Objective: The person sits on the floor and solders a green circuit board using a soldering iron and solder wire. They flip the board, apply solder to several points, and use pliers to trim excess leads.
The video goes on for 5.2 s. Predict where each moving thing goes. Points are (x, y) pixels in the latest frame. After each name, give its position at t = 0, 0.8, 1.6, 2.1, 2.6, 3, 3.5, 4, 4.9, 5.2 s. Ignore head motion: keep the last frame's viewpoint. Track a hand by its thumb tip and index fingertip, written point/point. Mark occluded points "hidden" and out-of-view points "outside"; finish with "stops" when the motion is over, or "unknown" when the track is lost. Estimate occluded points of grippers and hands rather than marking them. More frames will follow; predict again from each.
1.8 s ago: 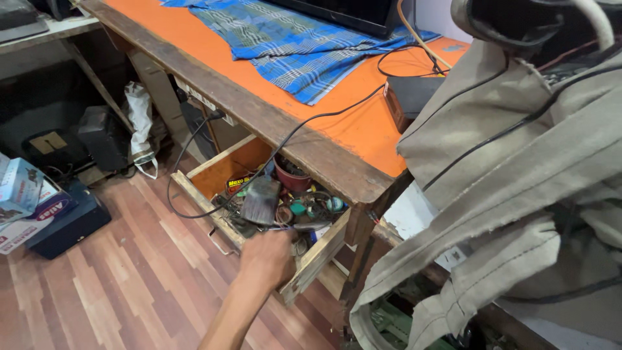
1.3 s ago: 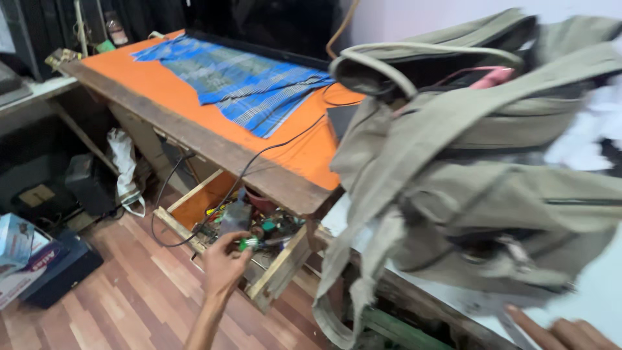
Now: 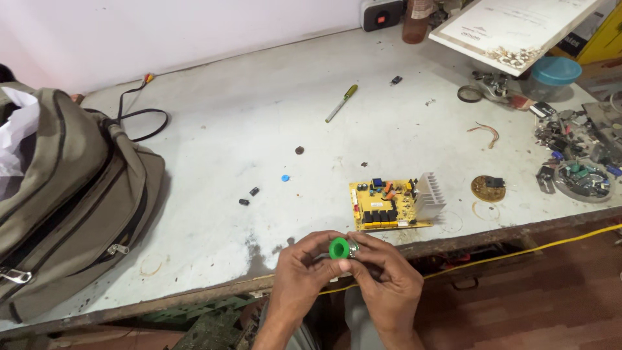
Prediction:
green solder wire spool: (341, 249) (344, 206) (344, 206) (344, 206) (344, 206) hidden hidden hidden hidden hidden
green and yellow circuit board with heatsink: (391, 204) (415, 207) (324, 242) (308, 238) (314, 241) (331, 228) stops
left hand: (349, 263)/(344, 238) (325, 197)/(322, 182) (305, 248)/(309, 216) (289, 235)/(300, 224) (306, 241)/(311, 234) (332, 246)/(329, 222) (337, 242)/(323, 218) (337, 236)/(323, 219) (331, 234)/(322, 222) (330, 233)/(322, 222)
right hand: (347, 260)/(354, 249) (433, 219)/(466, 166) (314, 205)/(329, 185) (313, 177)/(329, 158) (343, 240)/(347, 214) (361, 230)/(366, 200) (344, 243)/(364, 199) stops

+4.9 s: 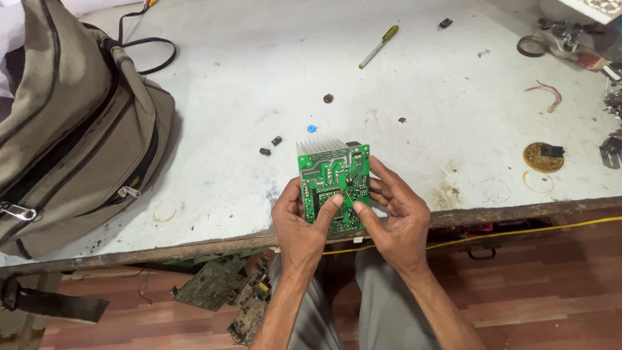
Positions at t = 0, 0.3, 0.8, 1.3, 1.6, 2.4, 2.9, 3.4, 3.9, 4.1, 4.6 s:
green and yellow circuit board with heatsink: (335, 191) (335, 191) (336, 192) (336, 191) (339, 187) (345, 188) (344, 190) (344, 190) (416, 180) (399, 185) (305, 170)
round brown flux tin: (543, 157) (543, 157) (543, 157) (543, 157) (543, 157) (543, 157) (543, 157) (543, 157) (512, 159) (492, 158) (487, 152)
black rectangular transistor: (552, 150) (552, 150) (552, 150) (552, 150) (552, 150) (552, 150) (552, 150) (552, 150) (512, 141) (487, 140) (479, 134)
left hand: (340, 197)/(329, 183) (339, 195)/(329, 183) (339, 194)/(329, 182) (336, 196)/(330, 181) (334, 200)/(331, 179) (340, 198)/(326, 173) (302, 185)/(292, 174) (300, 195)/(288, 177) (396, 198)/(381, 173) (370, 196)/(356, 175) (281, 186)/(269, 171)
right hand: (357, 204)/(375, 159) (356, 205)/(374, 159) (358, 202)/(375, 160) (360, 197)/(373, 158) (358, 195)/(372, 152) (368, 192)/(380, 149) (455, 177)/(472, 146) (532, 175)/(614, 145) (503, 174)/(563, 135) (485, 173)/(540, 130) (473, 167)/(507, 135)

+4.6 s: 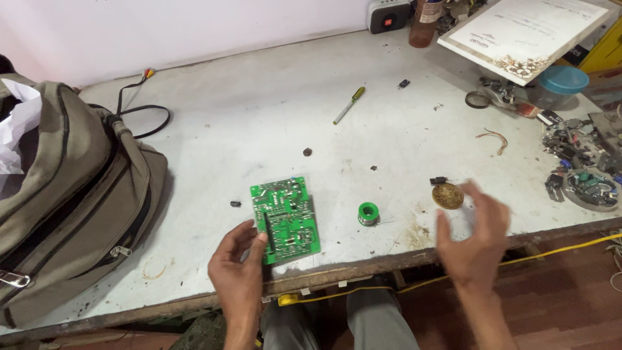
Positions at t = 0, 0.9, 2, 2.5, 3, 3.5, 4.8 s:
green solder wire spool: (368, 213) (342, 275) (332, 289) (344, 270) (337, 271) (284, 253) (241, 219)
green and yellow circuit board with heatsink: (285, 220) (298, 213) stops
round brown flux tin: (447, 195) (447, 195) (443, 212) (382, 243) (379, 245) (420, 220) (413, 217)
left hand: (263, 237)/(252, 222) (352, 292)/(343, 260) (354, 268)/(350, 263) (363, 249)/(358, 243) (356, 250)/(353, 246) (307, 228)/(305, 225) (261, 200)/(259, 201)
right hand: (434, 209)/(457, 179) (356, 284)/(354, 251) (428, 220)/(480, 177) (378, 260)/(444, 204) (374, 261)/(441, 207) (418, 231)/(468, 187) (434, 180)/(427, 183)

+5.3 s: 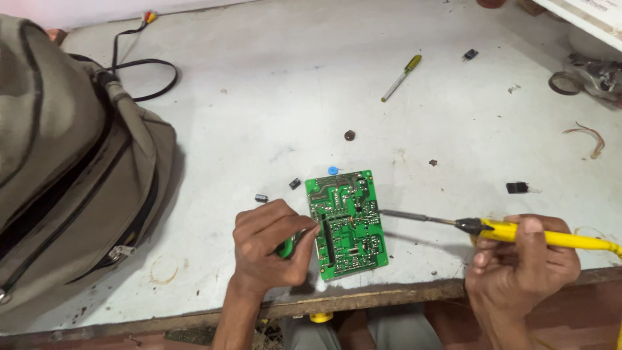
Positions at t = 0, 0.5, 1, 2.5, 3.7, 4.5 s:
green solder wire spool: (285, 248) (291, 257) (306, 284) (318, 276) stops
yellow soldering iron: (498, 230) (489, 262) (467, 294) (448, 288) (438, 298) (441, 295)
left hand: (310, 223)/(312, 224) (317, 234)/(318, 234) (329, 248)/(330, 249) (334, 246)/(334, 244) stops
right hand: (530, 220)/(503, 232) (516, 257)/(499, 265) (486, 304)/(487, 293) (466, 291)/(461, 285) (453, 306)/(461, 298) (461, 300)/(465, 297)

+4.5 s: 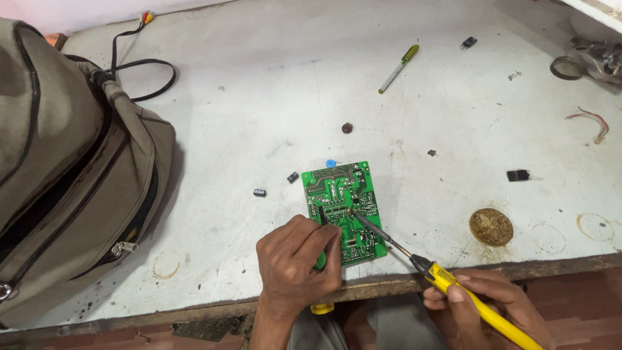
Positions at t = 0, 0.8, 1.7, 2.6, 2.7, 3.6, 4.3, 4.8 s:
green solder wire spool: (320, 261) (317, 260) (319, 258) (337, 264) (336, 262) stops
yellow soldering iron: (442, 279) (445, 284) (450, 286) (461, 274) (460, 275) (461, 287) (456, 277) (453, 275)
left hand: (335, 232)/(334, 230) (333, 230)/(333, 228) (334, 229)/(334, 227) (344, 234)/(347, 232) (345, 233)/(347, 231) (346, 226)/(348, 221) stops
right hand: (462, 283)/(466, 280) (458, 295)/(465, 285) (470, 288)/(473, 286) (484, 275)/(479, 277) (485, 275)/(479, 276) (481, 268)/(472, 282) (486, 269)/(479, 274) (481, 273)/(476, 273)

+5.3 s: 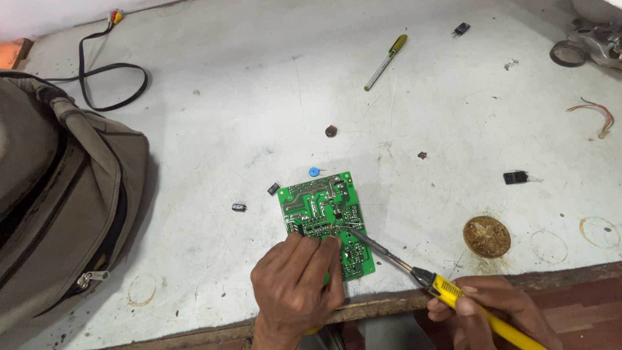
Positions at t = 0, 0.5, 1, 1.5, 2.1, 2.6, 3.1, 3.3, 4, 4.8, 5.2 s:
green solder wire spool: (326, 279) (325, 279) (325, 279) (317, 279) (315, 272) stops
yellow soldering iron: (447, 291) (450, 294) (449, 293) (451, 293) (444, 285) (442, 305) (422, 319) (420, 320) (417, 319) (402, 331) (402, 331)
left hand: (331, 245)/(332, 239) (330, 245)/(332, 241) (329, 247)/(332, 241) (323, 251)/(328, 240) (323, 242)/(325, 213) (323, 246)/(322, 213) stops
right hand: (470, 297)/(460, 288) (472, 302)/(474, 291) (472, 298)/(474, 288) (477, 294)/(471, 290) (469, 287)/(468, 286) (460, 314)/(465, 307) (426, 333)/(445, 330) (425, 333)/(445, 333) (419, 328)/(438, 327) (394, 346)/(410, 349) (395, 346)/(413, 349)

